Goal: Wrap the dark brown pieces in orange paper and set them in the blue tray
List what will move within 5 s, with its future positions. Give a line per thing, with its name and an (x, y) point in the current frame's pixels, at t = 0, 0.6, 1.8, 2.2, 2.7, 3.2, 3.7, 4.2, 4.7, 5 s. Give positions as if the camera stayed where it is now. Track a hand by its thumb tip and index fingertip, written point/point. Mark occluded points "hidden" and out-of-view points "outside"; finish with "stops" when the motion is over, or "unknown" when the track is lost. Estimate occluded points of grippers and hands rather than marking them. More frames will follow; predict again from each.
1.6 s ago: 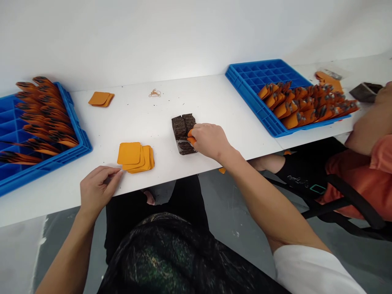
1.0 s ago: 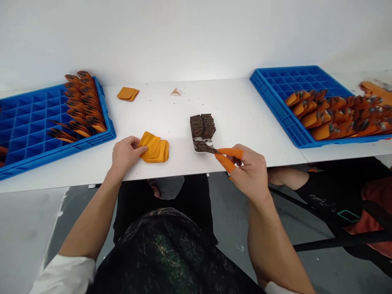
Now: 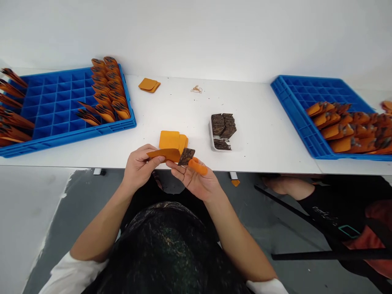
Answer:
orange paper sleeve: (164, 154) (164, 158) (164, 164) (167, 162) (162, 161) (120, 126) (91, 103) (90, 109) hidden hidden
dark brown flat piece: (186, 157) (173, 161) (167, 162) (168, 161) (162, 163) hidden hidden hidden hidden hidden
left hand: (163, 156)/(165, 160) (162, 158)/(150, 168) (164, 168)/(161, 165) (159, 162)/(157, 163) (155, 163)/(155, 162) unknown
right hand: (191, 158)/(186, 159) (183, 165)/(182, 165) (176, 162)/(171, 163) (178, 160)/(170, 160) (174, 161)/(168, 161) (178, 153)/(176, 148) (183, 151)/(183, 147) (183, 152)/(182, 148) (204, 148)/(201, 148) (224, 142)/(222, 139)

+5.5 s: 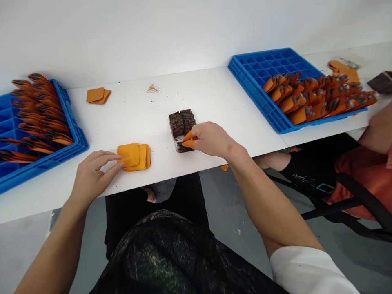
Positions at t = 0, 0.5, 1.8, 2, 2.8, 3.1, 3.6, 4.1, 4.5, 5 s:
orange paper sleeve: (129, 154) (131, 154) hidden hidden (125, 155) (124, 155) (124, 155) (124, 154) (100, 154) (105, 171)
dark brown flat piece: hidden hidden hidden hidden hidden hidden hidden (184, 138) (175, 139) (126, 210)
left hand: (122, 163)/(122, 161) (131, 154)/(124, 144) unknown
right hand: (187, 143)/(183, 144) (189, 144)/(184, 145) (185, 141)/(183, 138) (185, 140)/(184, 139) (183, 145)/(185, 148) (185, 143)/(186, 147) (189, 130)/(189, 136) (188, 134)/(186, 137) (180, 142)/(184, 139) (133, 218)/(137, 199)

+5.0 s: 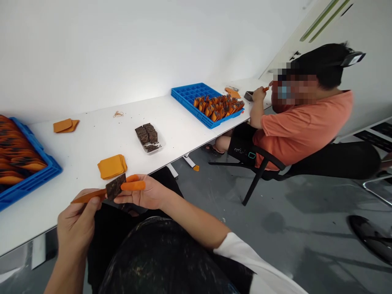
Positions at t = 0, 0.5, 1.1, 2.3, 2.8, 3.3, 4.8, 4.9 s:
orange paper sleeve: (89, 178) (96, 192) (97, 196) (100, 194) (122, 183) (133, 183) (75, 192) outside
dark brown flat piece: (116, 187) (134, 168) (103, 185) (99, 192) (124, 180) (136, 180) hidden hidden
right hand: (122, 186)/(122, 183) (137, 171)/(141, 167) (107, 186)/(113, 181) (115, 187)/(110, 191) (137, 179)/(137, 187) (149, 181)/(148, 184) (93, 185)/(90, 185) (100, 178)/(96, 175)

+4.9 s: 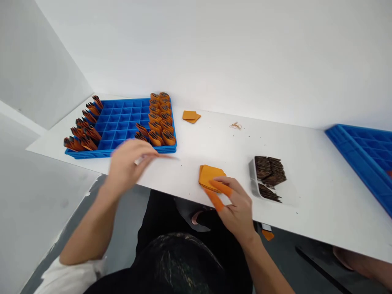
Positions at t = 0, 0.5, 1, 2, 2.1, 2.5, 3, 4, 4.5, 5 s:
orange paper sleeve: (163, 155) (146, 125) (143, 125) (145, 129) stops
left hand: (155, 151)/(157, 153) (142, 120)/(143, 123) (138, 121)/(137, 123) (143, 124)/(146, 123) (143, 122)/(146, 123) (146, 124)/(150, 126) (143, 124)/(147, 125) (148, 125)/(151, 130) (149, 125)/(150, 131) (150, 137)/(148, 122)
right hand: (213, 188)/(212, 183) (231, 192)/(232, 187) (230, 193)/(231, 187) stops

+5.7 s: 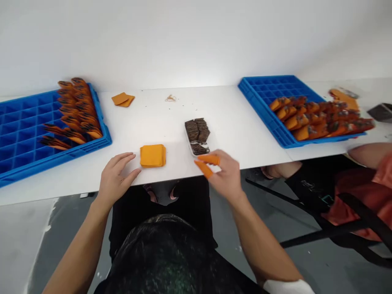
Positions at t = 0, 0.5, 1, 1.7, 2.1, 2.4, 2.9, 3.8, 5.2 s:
orange paper sleeve: (152, 155) (152, 155) (152, 155) (152, 155) (152, 155) (152, 155) (152, 153) (144, 152) (104, 162)
dark brown flat piece: hidden hidden (197, 145) (202, 141) (186, 160) (183, 162) (185, 168) (173, 168) (137, 160)
left hand: (137, 169)/(136, 157) (141, 166)/(139, 155) (141, 166)/(139, 155) (147, 160)/(140, 150) (151, 159)/(144, 149) (158, 156)/(146, 148) (153, 157)/(146, 146) (142, 153)/(136, 155) (104, 165)/(105, 163)
right hand: (194, 159)/(191, 158) (201, 147)/(198, 150) (203, 146)/(199, 146) (209, 142)/(208, 142) (194, 163)/(195, 161) (192, 166)/(193, 164) (193, 171)/(195, 169) (180, 172)/(184, 170) (142, 161)/(147, 159)

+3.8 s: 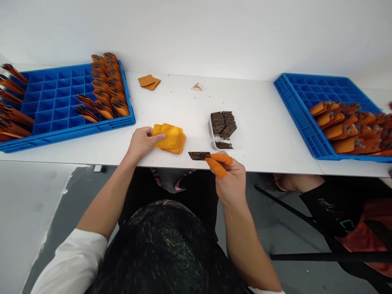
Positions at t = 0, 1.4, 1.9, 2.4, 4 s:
orange paper sleeve: (167, 136) (129, 138) (133, 146) (145, 151) (139, 152)
dark brown flat piece: (199, 155) (162, 142) (171, 139) (146, 151) hidden
left hand: (165, 137)/(158, 138) (130, 141)/(129, 140) (140, 150)/(135, 155) (145, 154)/(136, 161) (135, 156)/(137, 157)
right hand: (206, 160)/(210, 158) (168, 143)/(171, 142) (176, 143)/(179, 140) (157, 152)/(154, 152) (157, 152)/(151, 154)

